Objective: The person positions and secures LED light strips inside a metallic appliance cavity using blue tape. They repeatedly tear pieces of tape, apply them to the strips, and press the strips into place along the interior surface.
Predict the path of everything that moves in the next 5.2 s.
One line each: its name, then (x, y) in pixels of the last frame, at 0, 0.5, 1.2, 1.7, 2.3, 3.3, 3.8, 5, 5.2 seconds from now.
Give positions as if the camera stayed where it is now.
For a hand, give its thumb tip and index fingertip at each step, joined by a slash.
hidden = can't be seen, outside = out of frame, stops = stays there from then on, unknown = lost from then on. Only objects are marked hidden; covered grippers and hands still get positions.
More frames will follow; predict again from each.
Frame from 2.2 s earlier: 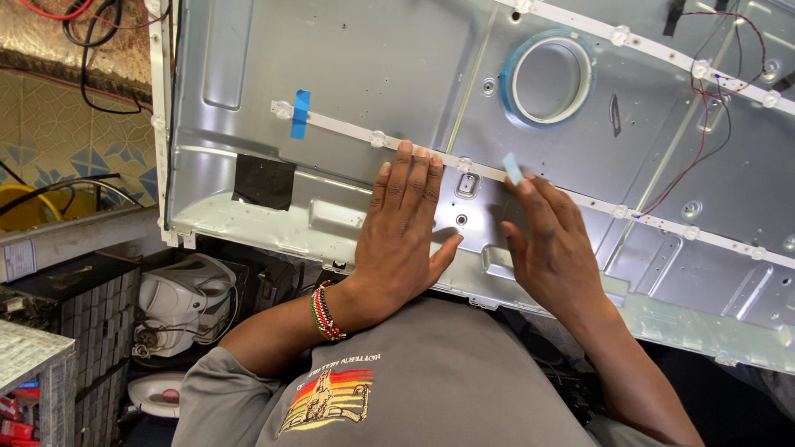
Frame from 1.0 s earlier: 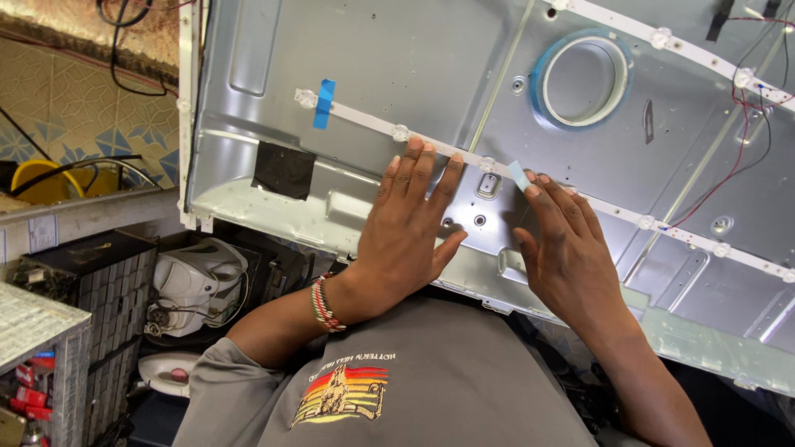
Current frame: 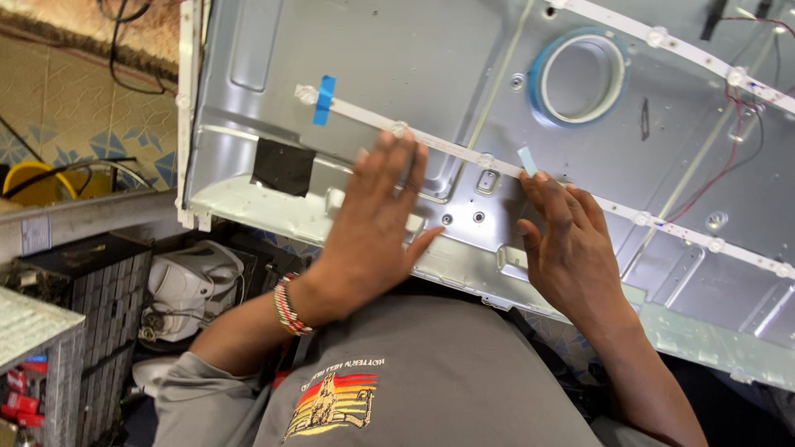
piece of blue tape: (527, 160) (676, 154) (779, 227) outside (765, 182) (455, 145) (429, 144) (430, 131) (434, 130)
left hand: (437, 217)/(414, 137) (469, 222)/(451, 150) (502, 231)/(481, 147) (495, 226)/(487, 156) (462, 219)/(458, 142) (438, 206)/(428, 133) (430, 202)/(416, 130) (423, 199)/(419, 130) (438, 207)/(432, 138)
right hand: (525, 218)/(537, 181) (601, 226)/(655, 182) (663, 258)/(718, 233) (751, 265)/outside (694, 232)/(748, 195) (465, 140)/(470, 142) (437, 136)/(444, 137) (426, 142)/(457, 71) (435, 135)/(460, 65)

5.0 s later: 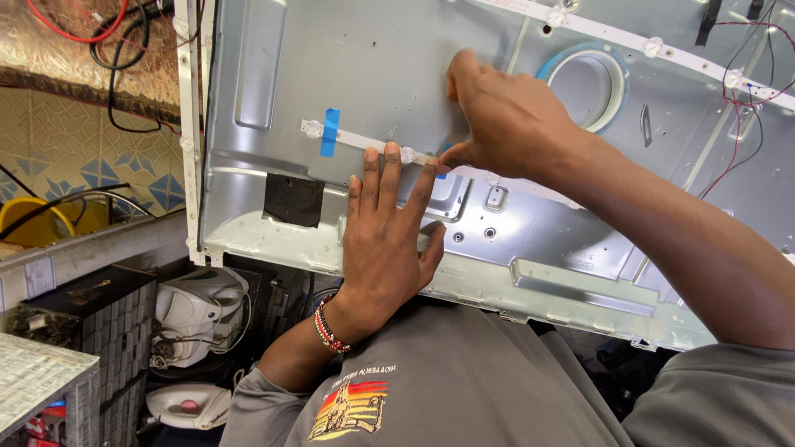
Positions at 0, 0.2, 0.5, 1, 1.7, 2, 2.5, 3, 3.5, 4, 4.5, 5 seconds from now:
blue tape roll: (584, 87) (584, 87) (584, 87) (584, 87) (584, 87) (584, 87) (584, 87) (584, 87) (551, 145) (487, 301) (493, 390) (487, 383)
small metal blade: (646, 125) (646, 125) (646, 125) (646, 125) (646, 125) (646, 125) (646, 125) (646, 125) (646, 125) (646, 125) (634, 108) (585, 214)
left hand: (439, 226)/(433, 162) (454, 232)/(446, 168) (437, 236)/(448, 178) (448, 243)/(453, 165) (466, 243)/(459, 174) (472, 231)/(456, 168) (436, 240)/(411, 174) (441, 212)/(390, 137) (541, 178)/(554, 132) (509, 280)/(498, 268) (509, 370)/(492, 354) (512, 347)/(490, 344)
right hand: (437, 170)/(465, 99) (446, 162)/(467, 92) (443, 152)/(453, 89) (426, 153)/(430, 73) (437, 152)/(449, 93) (442, 143)/(447, 126) (458, 191)/(443, 164) (557, 154)/(572, 119) (559, 205)/(562, 182) (513, 336)/(507, 310) (627, 122)/(642, 124) (601, 295)/(598, 298)

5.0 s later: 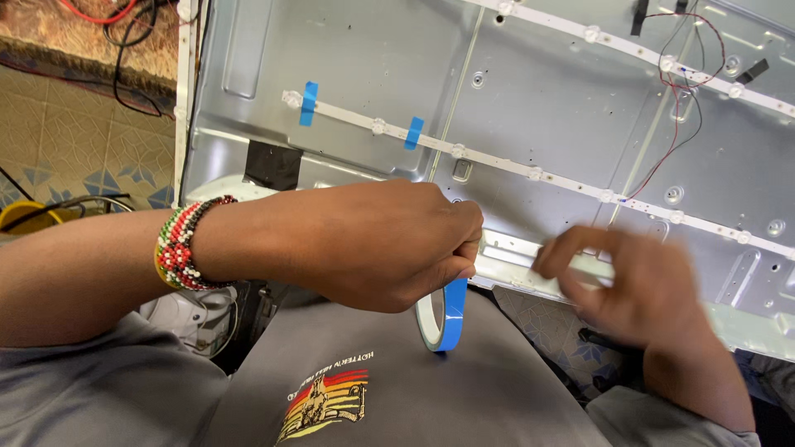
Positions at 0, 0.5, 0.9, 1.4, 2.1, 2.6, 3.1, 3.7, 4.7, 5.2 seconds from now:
blue tape roll: (441, 310) (443, 317) (444, 321) (445, 319) (444, 308) (583, 124) (585, 91) stops
small metal blade: (536, 180) (461, 306) (458, 311) (469, 305) (530, 275) (577, 135) (597, 79) (593, 89) stops
piece of blue tape: hidden hidden hidden hidden (466, 263) (430, 169) (472, 201) (508, 198) (509, 169) (511, 174)
left hand: (460, 266)/(442, 270) (457, 267)/(438, 268) (445, 273)/(426, 283) (439, 265)/(436, 272) (466, 249)/(453, 247) (418, 192)/(419, 176) (450, 226)/(458, 202) (475, 253)/(485, 187) (490, 229)/(487, 157) (472, 212)/(487, 160)
right hand: (552, 242)/(551, 246) (472, 317)/(480, 301) (476, 317)/(479, 299) (483, 314)/(487, 299) (531, 306)/(517, 293) (541, 182)/(552, 166) (591, 110)/(592, 94) (534, 205)/(535, 202) (524, 191)/(518, 182) (519, 177)/(522, 164)

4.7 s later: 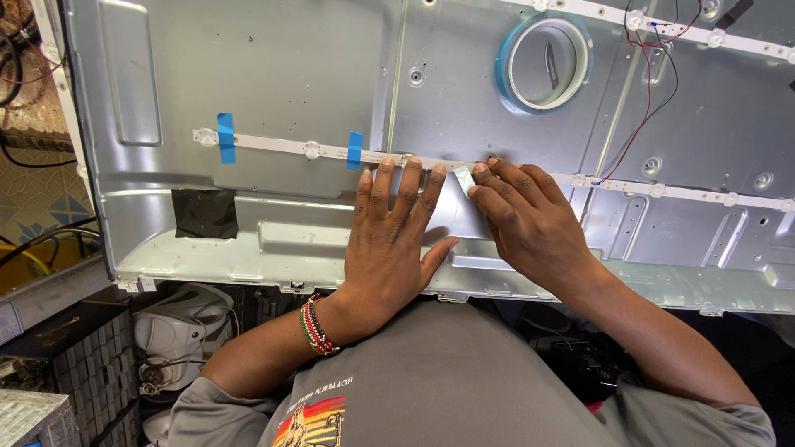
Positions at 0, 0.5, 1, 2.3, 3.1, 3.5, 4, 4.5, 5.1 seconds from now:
piece of blue tape: (465, 179) (467, 187) (453, 174) (451, 165) stops
left hand: (456, 240)/(439, 168) (434, 223)/(441, 167) (433, 224)/(441, 165) (442, 218)/(447, 174) (471, 243)/(467, 194) (459, 261)/(450, 205) (425, 229)/(383, 161) (416, 231)/(372, 158) (404, 260)/(357, 185)
right hand: (485, 199)/(476, 194) (477, 189)/(478, 173) (460, 163)/(464, 159) (450, 156)/(483, 120) (453, 133)/(473, 120) (441, 153)/(477, 122) (482, 200)/(470, 173) (448, 222)/(460, 173) (441, 235)/(446, 194)

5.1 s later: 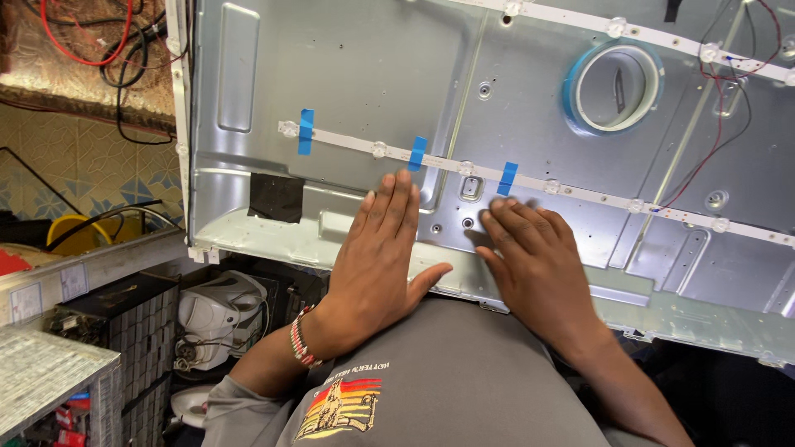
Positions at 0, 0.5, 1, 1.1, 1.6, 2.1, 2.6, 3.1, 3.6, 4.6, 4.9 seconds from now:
blue tape roll: (612, 88) (612, 93) (530, 183) (522, 202) (524, 220) (507, 217) (451, 260) (438, 356) (437, 367) (426, 355) (426, 356)
small metal blade: (619, 91) (619, 91) (619, 91) (619, 91) (619, 91) (619, 91) (619, 91) (619, 91) (601, 91) (459, 341) (430, 342)
left hand: (448, 266)/(413, 190) (427, 231)/(390, 158) (491, 246)/(492, 187) (506, 255)/(487, 181) (487, 243)/(478, 229) (469, 238)/(459, 220) (437, 253)/(434, 246) (431, 316)/(412, 311) (435, 305)/(404, 312) (449, 297)/(405, 300) (452, 294)/(411, 303)
right hand: (486, 246)/(495, 207) (628, 150)/(627, 119) (561, 222)/(557, 208) (548, 242)/(536, 228) (546, 253)/(535, 241) (530, 253)/(521, 237) (463, 297)/(456, 283) (572, 167)/(574, 160) (608, 103)/(612, 94) (484, 329)/(472, 329) (462, 328)/(450, 333)

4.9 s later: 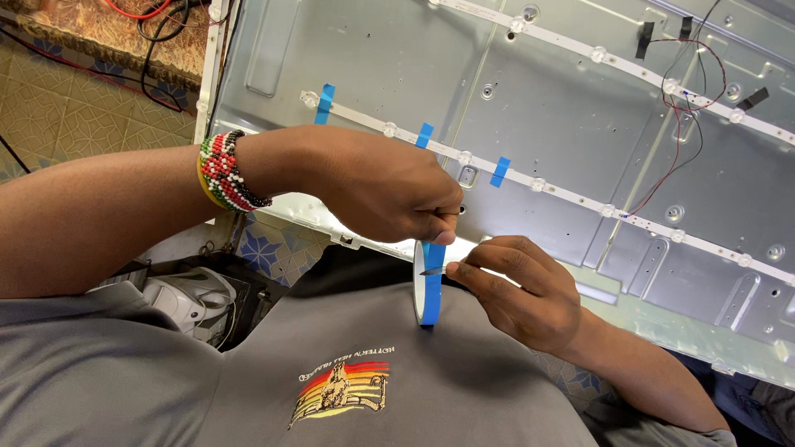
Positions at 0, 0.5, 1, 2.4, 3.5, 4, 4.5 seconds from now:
blue tape roll: (429, 284) (433, 286) (437, 282) (609, 77) (616, 79) stops
small metal blade: (434, 272) (435, 272) (470, 268) hidden (588, 94) stops
piece of blue tape: hidden hidden (441, 246) (488, 194) (663, 160) (615, 177) (577, 165)
left hand: (458, 230)/(418, 240) (457, 228)/(420, 240) (455, 229)/(422, 234) (467, 193)/(465, 191) (512, 253)/(517, 187) (541, 258)/(549, 189) (533, 255)/(532, 200)
right hand: (461, 268)/(451, 269) (461, 268)/(450, 272) (487, 272)/(478, 268) (594, 93)/(592, 84) (650, 217)/(671, 190) (601, 232)/(621, 196) (575, 211)/(584, 182)

